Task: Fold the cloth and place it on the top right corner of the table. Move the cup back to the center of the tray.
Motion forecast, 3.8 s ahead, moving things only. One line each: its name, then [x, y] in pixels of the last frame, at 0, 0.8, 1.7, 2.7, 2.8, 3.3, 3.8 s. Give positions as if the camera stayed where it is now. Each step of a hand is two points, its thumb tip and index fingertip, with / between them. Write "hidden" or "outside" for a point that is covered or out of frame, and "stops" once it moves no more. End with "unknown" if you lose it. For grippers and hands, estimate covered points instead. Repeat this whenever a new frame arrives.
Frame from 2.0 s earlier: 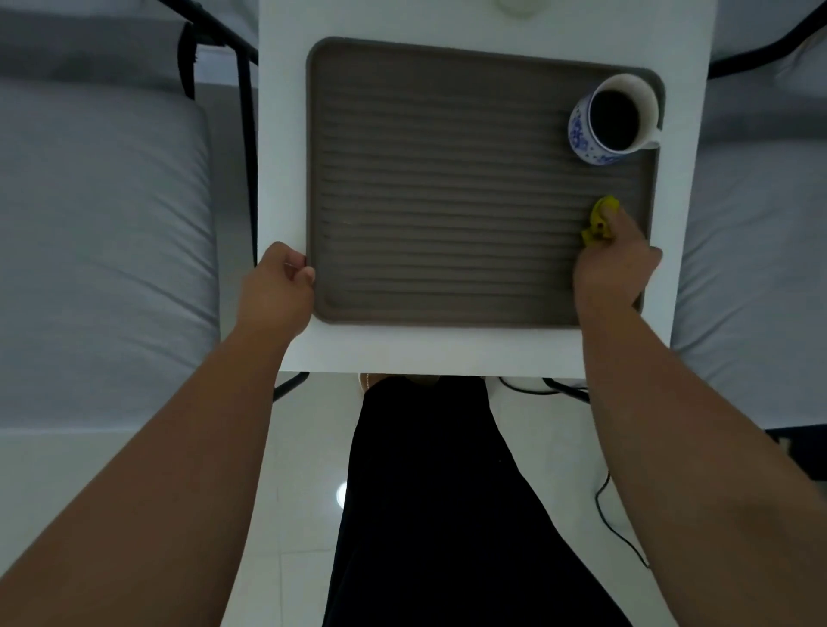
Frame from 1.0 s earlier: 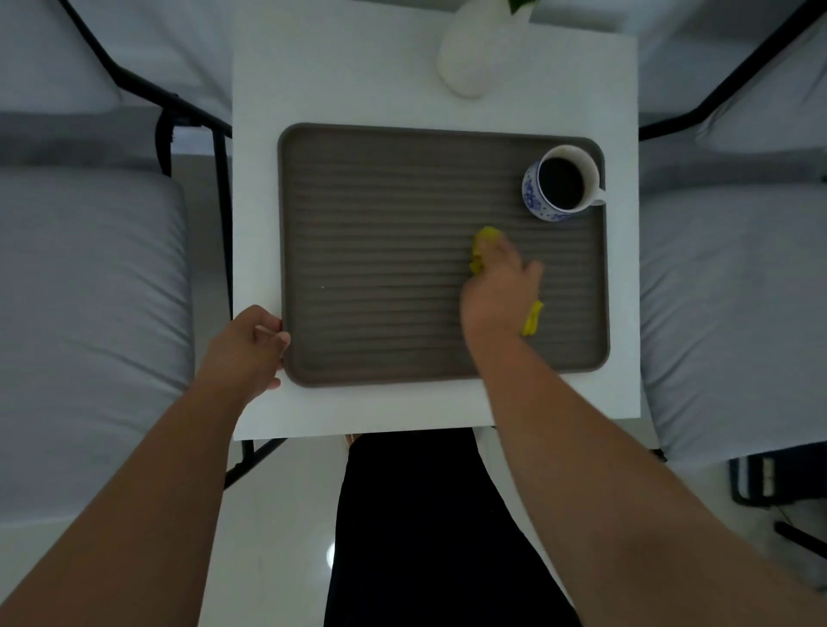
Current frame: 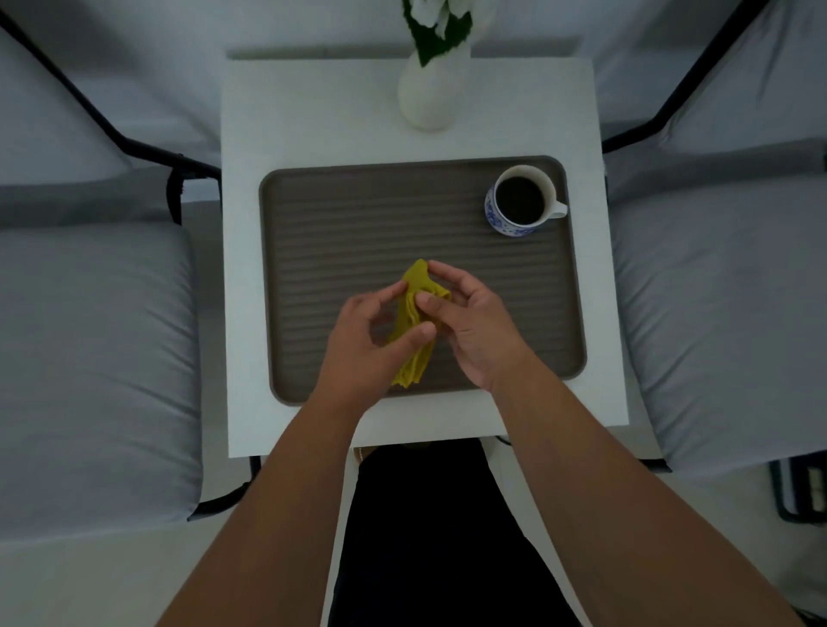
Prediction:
yellow cloth: [416, 323] [481, 287] [608, 29] [538, 106] stops
left hand: [428, 325]/[408, 284] [439, 249]/[447, 252] [566, 0]/outside [347, 293]/[343, 264] [325, 310]/[313, 282] [279, 331]/[262, 296] [263, 321]/[260, 293]
right hand: [418, 303]/[423, 268] [501, 293]/[512, 262] outside [578, 261]/[579, 245] [573, 268]/[578, 253] [561, 207]/[554, 205] [540, 229]/[529, 237]

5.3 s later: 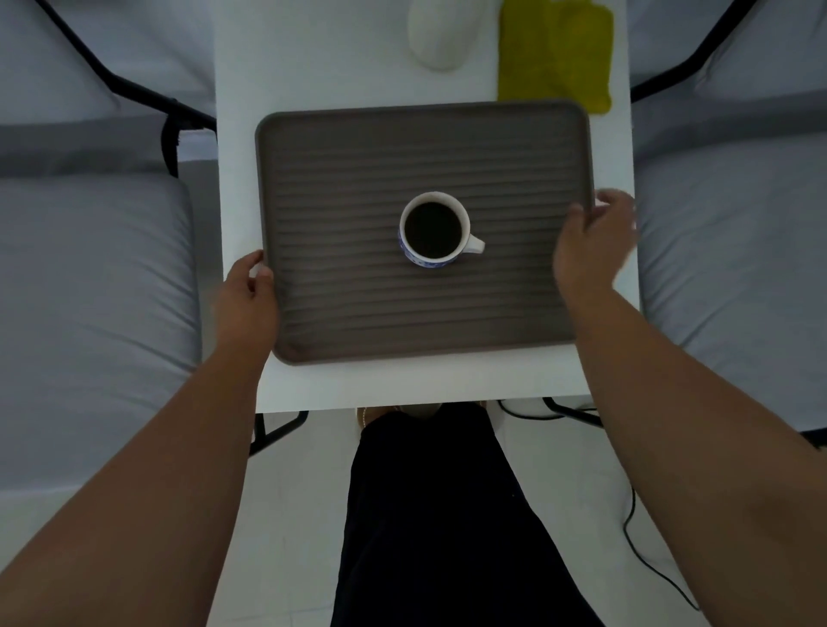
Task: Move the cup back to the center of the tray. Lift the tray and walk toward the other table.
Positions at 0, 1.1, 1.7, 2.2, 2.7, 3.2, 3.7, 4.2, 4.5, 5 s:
blue and white coffee cup: [434, 230] [489, 201] hidden hidden hidden hidden hidden hidden hidden hidden
gray-brown ribbed tray: [429, 230] [473, 227] hidden hidden hidden hidden hidden hidden hidden hidden
left hand: [261, 270]/[259, 251] [74, 154]/[94, 120] unknown
right hand: [576, 206]/[594, 195] [800, 299]/[808, 276] unknown

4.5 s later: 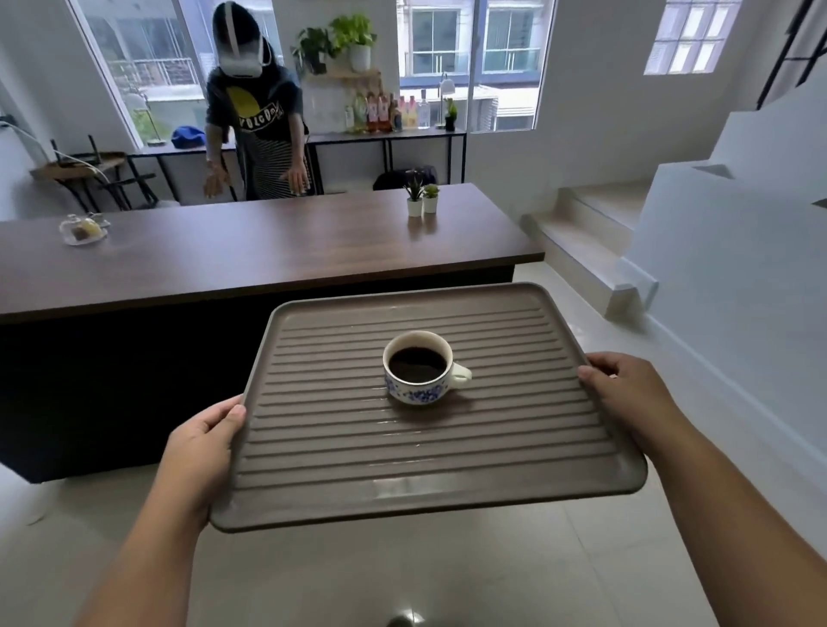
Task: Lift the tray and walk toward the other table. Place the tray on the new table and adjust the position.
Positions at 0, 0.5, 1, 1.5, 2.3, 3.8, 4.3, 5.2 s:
blue and white coffee cup: [417, 368] [396, 261] [400, 236] [407, 228] [406, 229] [406, 229] [407, 231] [410, 241]
gray-brown ribbed tray: [420, 394] [397, 272] [403, 242] [413, 232] [407, 230] [407, 230] [407, 230] [408, 240]
left hand: [242, 409]/[251, 395] [291, 280]/[294, 275] [329, 249]/[322, 250] [337, 242]/[332, 244] [388, 206]/[386, 200] [391, 204]/[390, 198] [401, 231]/[396, 215] [342, 243]/[337, 236]
right hand: [580, 369]/[569, 362] [496, 265]/[492, 263] [474, 238]/[473, 238] [474, 226]/[472, 227] [444, 200]/[443, 194] [435, 205]/[434, 201] [427, 229]/[425, 223] [473, 226]/[472, 220]

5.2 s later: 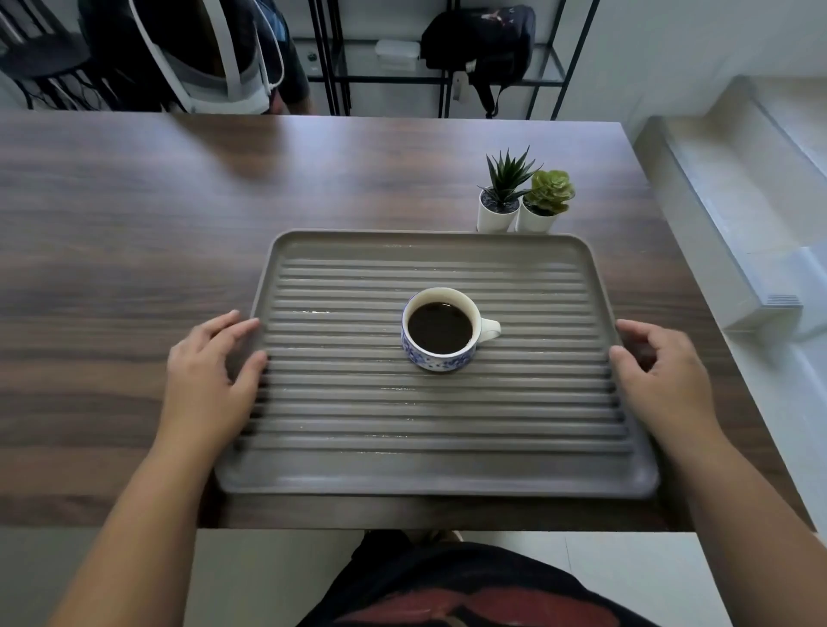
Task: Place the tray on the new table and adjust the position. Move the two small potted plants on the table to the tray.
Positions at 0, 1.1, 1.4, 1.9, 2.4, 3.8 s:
blue and white coffee cup: [441, 330] [435, 279] [434, 265] [442, 256] stops
gray-brown ribbed tray: [434, 352] [429, 304] [430, 288] [429, 280] stops
spiky dark green plant in white pot: [501, 195] [501, 195] [501, 195] [501, 195] [501, 195] [768, 19]
light green rosette succulent in white pot: [544, 202] [544, 202] [544, 202] [544, 202] [544, 202] [754, 49]
left hand: [259, 354]/[254, 323] [259, 309]/[263, 276] [262, 292]/[266, 260] [276, 233]/[275, 214] [508, 172]/[466, 143] [614, 124]/[586, 112]
right hand: [615, 350]/[615, 324] [597, 299]/[600, 272] [594, 287]/[597, 262] [591, 280]/[594, 256] [553, 184]/[586, 164] [607, 137]/[626, 118]

